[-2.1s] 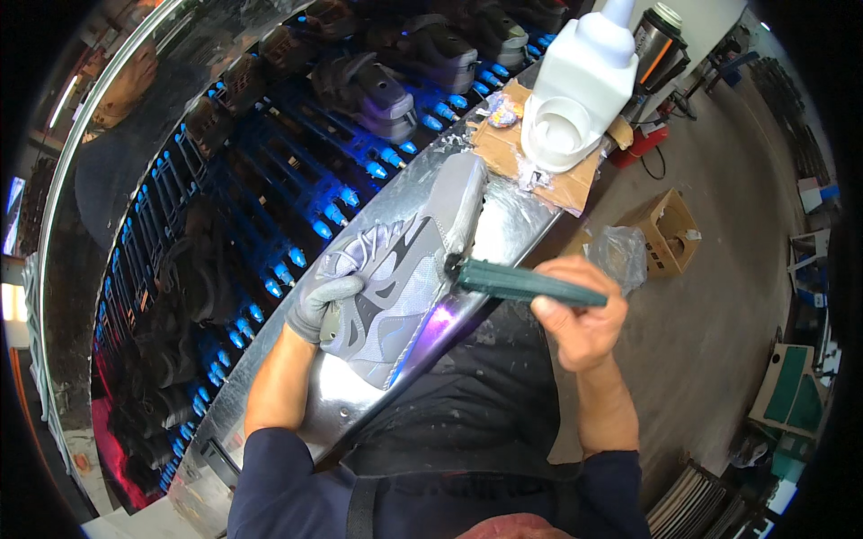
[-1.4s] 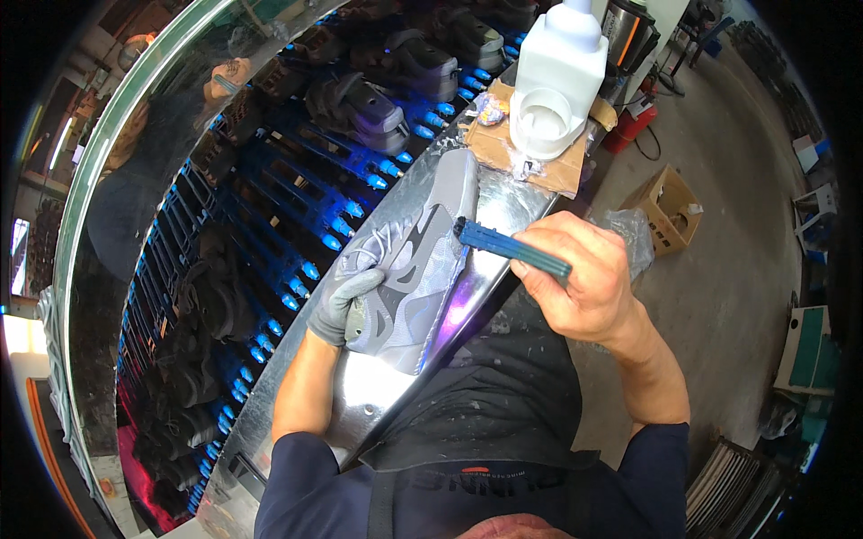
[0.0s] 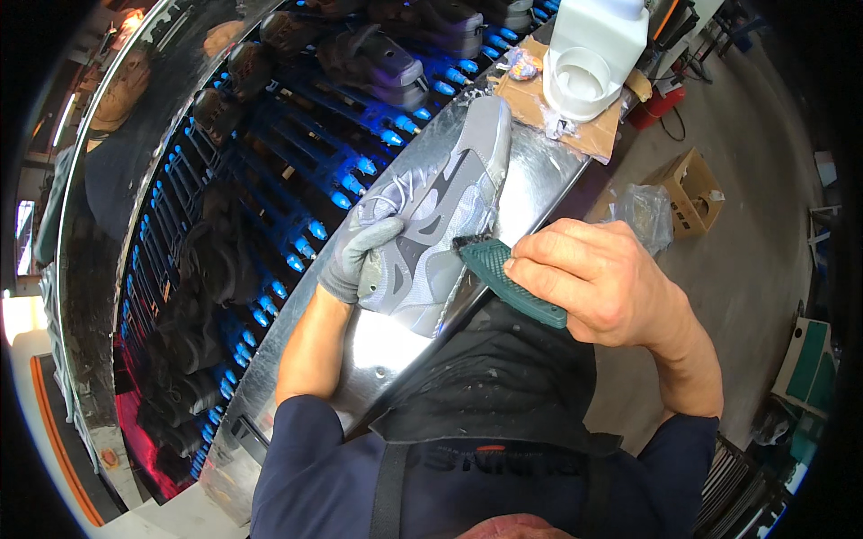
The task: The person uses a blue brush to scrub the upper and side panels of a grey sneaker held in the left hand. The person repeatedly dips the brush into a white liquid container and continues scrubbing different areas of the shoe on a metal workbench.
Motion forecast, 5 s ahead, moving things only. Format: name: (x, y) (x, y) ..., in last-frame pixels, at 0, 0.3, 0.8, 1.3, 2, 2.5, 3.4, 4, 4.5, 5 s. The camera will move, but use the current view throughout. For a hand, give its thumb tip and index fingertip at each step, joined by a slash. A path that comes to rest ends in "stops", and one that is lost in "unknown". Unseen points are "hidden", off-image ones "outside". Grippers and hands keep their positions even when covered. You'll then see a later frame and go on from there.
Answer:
blue-green brush: (510, 280) (525, 249) (535, 244) (564, 242) (557, 267) (578, 270) (614, 268) (624, 256) (608, 229) (564, 146)
grey sneaker: (434, 226) (431, 218) (428, 200) (439, 198) (444, 192) (453, 171) (462, 139) (506, 114) (488, 103) (428, 212)
left hand: (402, 224)/(422, 174) (401, 209)/(425, 169) (381, 167)/(434, 138) (406, 164)/(441, 124) (410, 160)/(430, 125) (411, 136)/(434, 104) (394, 92)/(432, 72) (432, 51)/(508, 61) (401, 59)/(475, 54) (390, 210)/(411, 173)
right hand: (547, 289)/(521, 267) (556, 263)/(540, 241) (541, 257)/(543, 234) (570, 255)/(576, 229) (582, 273)/(570, 252) (586, 277)/(589, 251) (616, 276)/(635, 247) (645, 262)/(655, 256) (634, 250)/(636, 239) (573, 161)/(557, 155)

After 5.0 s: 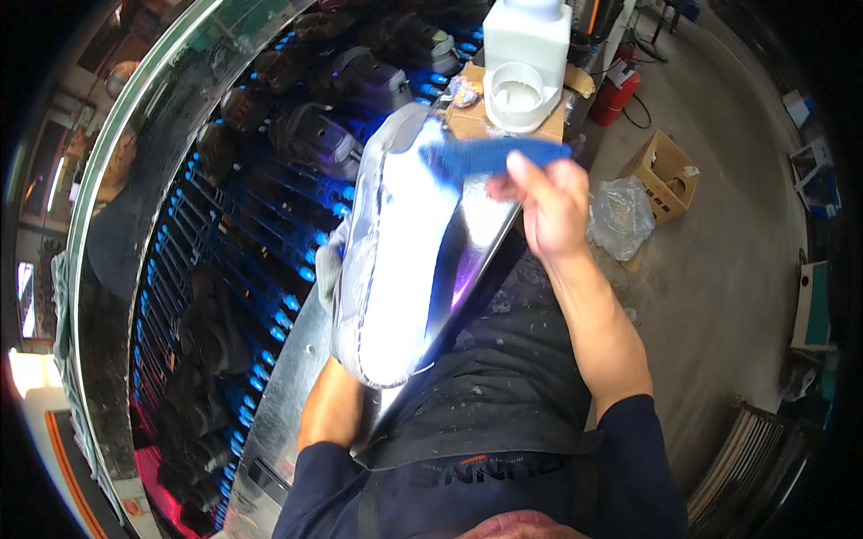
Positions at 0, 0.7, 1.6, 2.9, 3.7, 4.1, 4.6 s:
blue-green brush: (496, 158) (489, 118) (464, 193) (475, 167) (499, 156) (508, 150) (493, 158)
grey sneaker: (394, 249) (395, 264) (251, 267) hidden hidden hidden (228, 260)
grey sneaker: (371, 81) (371, 81) (371, 81) (371, 81) (388, 132) (382, 242) (382, 254)
left hand: (359, 254)/(370, 216) (322, 252)/(367, 224) (226, 243)/(232, 232) (343, 101)/(328, 96) (365, 151)/(354, 128) (337, 327)/(321, 249) (434, 303)/(399, 217)
right hand: (507, 169)/(493, 168) (488, 139)/(481, 131) (479, 187)/(472, 192) (481, 167)/(477, 173) (514, 154)/(502, 160) (530, 151)/(515, 150) (502, 158)/(495, 167)

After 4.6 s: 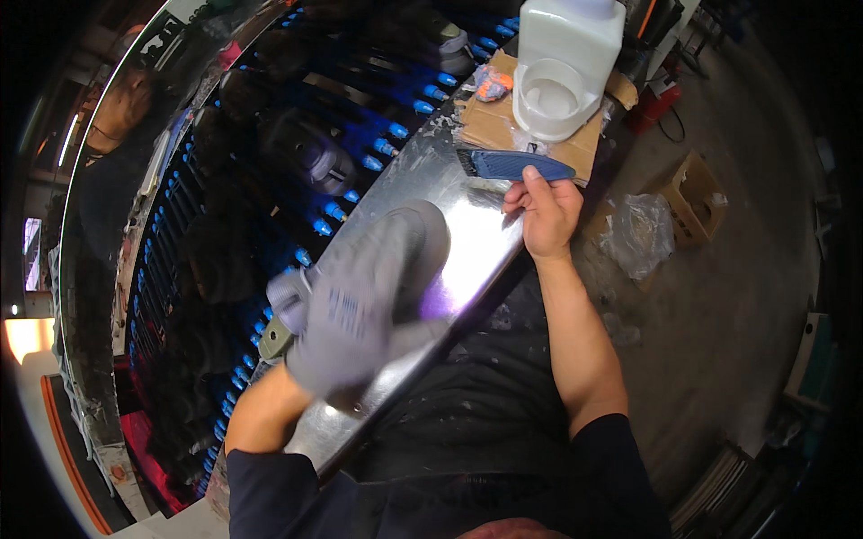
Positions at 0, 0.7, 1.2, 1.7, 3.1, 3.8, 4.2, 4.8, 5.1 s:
blue-green brush: (516, 166) (539, 147) (587, 79) (602, 84) (476, 279) (501, 220) (491, 228) (518, 190) (511, 203)
grey sneaker: (371, 276) (351, 222) (378, 292) (394, 276) (392, 265) (394, 264) (382, 277) (388, 284) (386, 283)
left hand: (425, 327)/(397, 230) (417, 273)/(342, 167) (414, 369)/(387, 279) (390, 332)/(377, 267) (373, 313)/(378, 278) (370, 317)/(379, 293) (359, 330)/(375, 313) (332, 341)/(334, 298) (330, 339)/(332, 298)
right hand: (527, 168)/(517, 176) (558, 151)/(548, 153) (585, 86)/(595, 86) (602, 77)/(608, 91) (482, 292)/(487, 272) (510, 229)/(507, 218) (496, 242)/(493, 233) (531, 194)/(523, 195) (522, 211)/(517, 209)

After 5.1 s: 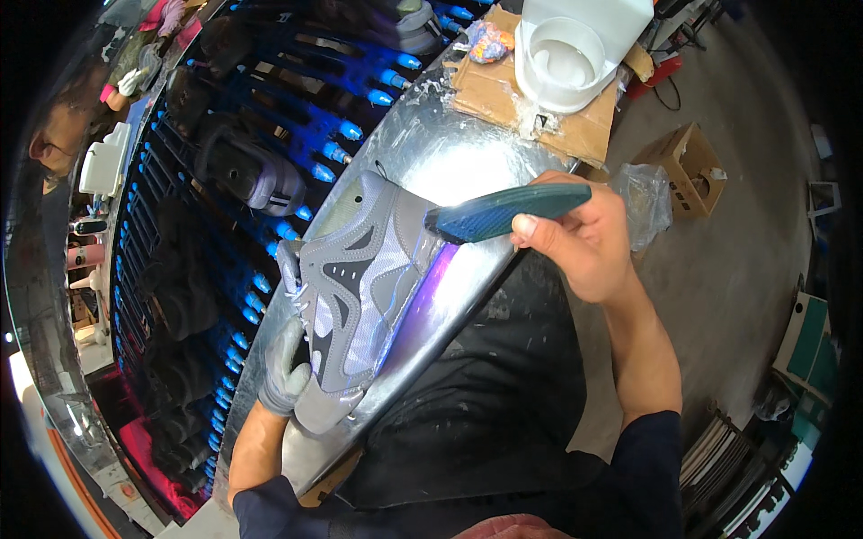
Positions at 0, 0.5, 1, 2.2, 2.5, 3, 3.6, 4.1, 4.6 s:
blue-green brush: (507, 213) (485, 300) (469, 326) (483, 334) (479, 330) (481, 357) (480, 373) (512, 298) (592, 282)
grey sneaker: (361, 294) (367, 289) (367, 279) (397, 257) (398, 252) (395, 253) (396, 249) (412, 271) (423, 270)
left hand: (307, 364)/(305, 309) (311, 353)/(311, 305) (309, 345)/(308, 298) (350, 309)/(332, 259) (345, 308)/(333, 259) (347, 304)/(342, 251) (361, 308)/(347, 267) (429, 315)/(397, 253) (428, 329)/(416, 257)
right hand: (522, 225)/(515, 220) (489, 313)/(493, 289) (478, 333)/(477, 311) (491, 347)/(491, 328) (495, 341)/(488, 323) (493, 365)/(488, 350) (493, 380)/(488, 359) (520, 313)/(533, 290) (592, 316)/(591, 298)

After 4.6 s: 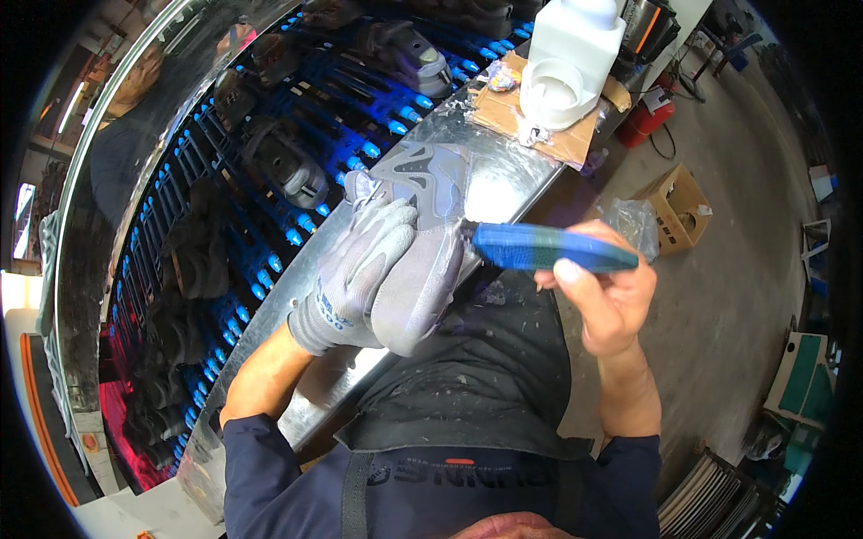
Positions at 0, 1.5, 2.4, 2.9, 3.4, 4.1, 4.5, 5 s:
blue-green brush: (550, 248) (595, 87) (556, 196) (557, 228) (596, 222) (618, 226) (621, 189) (612, 103)
grey sneaker: (418, 243) (394, 224) (422, 205) (431, 203) (440, 173) (499, 152) (502, 133) (400, 112)
left hand: (416, 303)/(413, 223) (398, 288)/(376, 206) (421, 272)/(423, 176) (428, 266)/(439, 169) (452, 230)/(461, 126) (483, 200)/(519, 125) (471, 195)/(520, 101) (418, 191)/(402, 122)
right hand: (552, 276)/(551, 262) (596, 86)/(597, 94) (572, 206)/(553, 198) (571, 246)/(566, 222) (593, 254)/(605, 216) (629, 240)/(633, 201) (638, 208)/(634, 172) (614, 103)/(612, 105)

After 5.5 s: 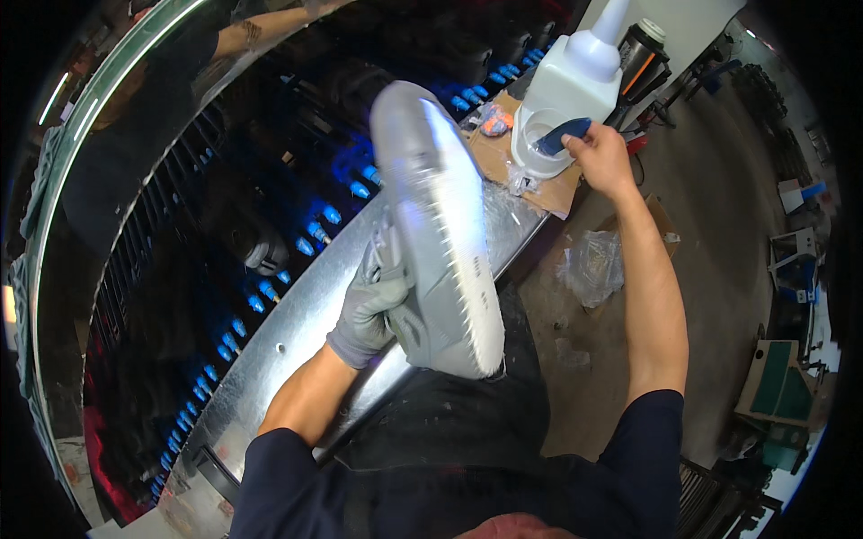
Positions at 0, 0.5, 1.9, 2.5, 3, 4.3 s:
blue-green brush: (562, 137) (591, 148) (538, 269) (553, 229) (519, 288) (497, 299)
grey sneaker: (434, 236) (410, 261) (410, 277) (414, 267) (417, 265) (423, 254)
left hand: (399, 284)/(407, 219) (366, 271)/(387, 225) (354, 292)/(386, 239) (363, 278)/(392, 230) (373, 272)/(395, 225) (390, 252)/(405, 211)
right hand: (565, 137)/(570, 138) (604, 152)/(596, 158) (546, 281)/(549, 255) (561, 245)/(558, 234) (529, 300)/(532, 274) (513, 315)/(508, 286)

